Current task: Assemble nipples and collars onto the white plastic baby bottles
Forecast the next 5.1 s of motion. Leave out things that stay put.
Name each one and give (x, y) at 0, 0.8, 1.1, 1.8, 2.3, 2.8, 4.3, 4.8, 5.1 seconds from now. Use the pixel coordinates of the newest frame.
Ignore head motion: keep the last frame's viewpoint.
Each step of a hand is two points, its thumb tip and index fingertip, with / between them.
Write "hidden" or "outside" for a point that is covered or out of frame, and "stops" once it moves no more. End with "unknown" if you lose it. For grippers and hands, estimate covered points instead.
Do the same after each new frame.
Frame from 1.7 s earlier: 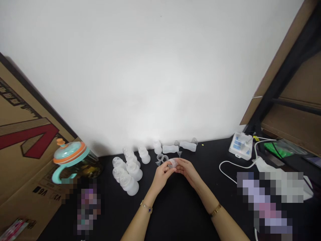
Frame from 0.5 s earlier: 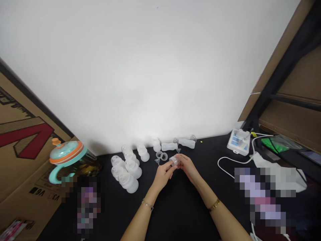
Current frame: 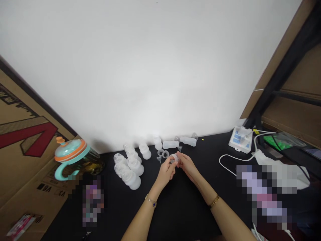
left hand: (176, 161)/(176, 161) (171, 157)/(175, 161) (176, 161)/(177, 161) (168, 154)/(174, 163) (170, 155)/(170, 168) (171, 156)/(169, 170) (176, 162)/(180, 160) (177, 162)/(179, 160) (173, 158)/(172, 166)
right hand: (177, 152)/(175, 158) (176, 154)/(174, 151) (176, 153)/(175, 153) (174, 159)/(174, 156) (172, 163)/(170, 158) (172, 163)/(170, 159) (177, 153)/(175, 159) (177, 153)/(175, 157) (175, 157)/(175, 154)

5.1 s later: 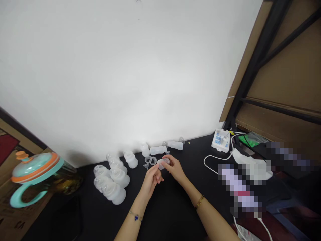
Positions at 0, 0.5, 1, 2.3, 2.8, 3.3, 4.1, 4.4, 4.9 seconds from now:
left hand: (159, 163)/(159, 172) (163, 165)/(165, 166) (165, 169)/(167, 164) (154, 163)/(159, 165) (155, 165)/(158, 159) (156, 168)/(159, 160) (157, 167)/(160, 162) (156, 165)/(161, 164) (153, 164)/(158, 160)
right hand: (162, 162)/(162, 159) (162, 162)/(161, 160) (160, 163)/(159, 165) (158, 169)/(158, 160) stops

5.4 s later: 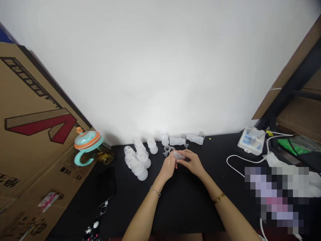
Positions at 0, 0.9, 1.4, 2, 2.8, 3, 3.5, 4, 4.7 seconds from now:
translucent collar with nipple: (176, 155) (177, 154) (178, 155) (181, 158) (181, 158) (181, 158) (182, 158) (181, 159) (179, 158)
left hand: (173, 154)/(179, 155) (174, 155)/(176, 148) (177, 158)/(178, 149) (179, 160)/(182, 152) (180, 158)/(183, 154) (178, 159)/(182, 151) (180, 160)/(182, 151) (179, 158)/(182, 151) (177, 157)/(179, 154)
right hand: (177, 160)/(176, 152) (181, 151)/(178, 152) (181, 152)/(179, 153) (181, 152)/(182, 157) (183, 154)/(183, 158) (182, 155)/(181, 156) (181, 153)/(182, 155) (181, 153)/(182, 156) (178, 154)/(180, 163)

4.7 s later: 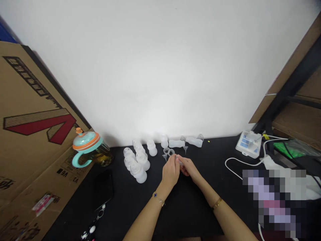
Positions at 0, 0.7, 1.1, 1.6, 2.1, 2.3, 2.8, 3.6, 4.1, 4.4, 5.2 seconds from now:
clear dome bottle cap: (182, 163) (182, 164) (180, 164) (183, 162) (182, 163) (182, 162) (189, 152) (196, 152) stops
left hand: (177, 160)/(179, 156) (176, 159)/(180, 158) (174, 158)/(179, 158) (174, 156)/(176, 159) (172, 155)/(176, 160) (172, 153)/(176, 159) (173, 151)/(176, 156) (183, 164)/(180, 160) (183, 164)/(182, 159) (181, 165)/(181, 159) (179, 158)/(173, 147)
right hand: (177, 156)/(179, 165) (177, 156)/(183, 165) (177, 157)/(184, 166) (176, 159)/(182, 167) (175, 161)/(182, 168) (176, 161)/(182, 167) (185, 150)/(188, 155) (192, 153)/(194, 149) (193, 155)/(195, 151) (193, 155)/(195, 151) (193, 151)/(196, 147)

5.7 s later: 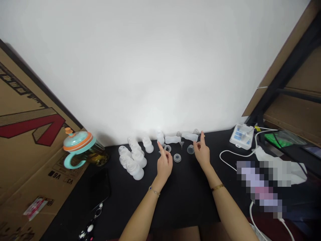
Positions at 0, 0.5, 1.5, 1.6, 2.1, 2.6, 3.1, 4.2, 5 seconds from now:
white plastic baby bottle: (190, 137) (190, 137) (189, 139) (189, 140) (196, 138) (193, 134) (170, 145) (167, 147) (167, 147)
left hand: (168, 153)/(159, 142) (167, 152)/(154, 143) (171, 155)/(167, 142) (172, 154)/(166, 142) (173, 154)/(166, 142) (174, 152)/(168, 143) (168, 147)/(168, 146) stops
right hand: (195, 142)/(202, 132) (194, 143)/(199, 134) (195, 143)/(195, 136) (194, 143)/(195, 137) (197, 142)/(200, 138) (198, 139)/(198, 139) (176, 151)/(176, 147) (171, 158)/(173, 150) (174, 157)/(170, 152)

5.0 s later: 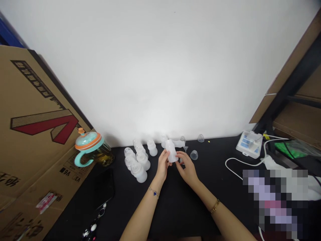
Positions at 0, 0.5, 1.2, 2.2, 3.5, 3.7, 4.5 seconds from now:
left hand: (170, 151)/(172, 152) (172, 152)/(172, 151) (176, 155)/(173, 152) (176, 155)/(166, 146) (174, 155)/(168, 146) (174, 154)/(168, 146) (180, 160)/(181, 157)
right hand: (178, 162)/(174, 156) (180, 160)/(178, 154) (192, 151)/(190, 148) (184, 159)/(183, 160) (179, 163)/(181, 161) (181, 161)/(182, 161) (183, 152)/(182, 160)

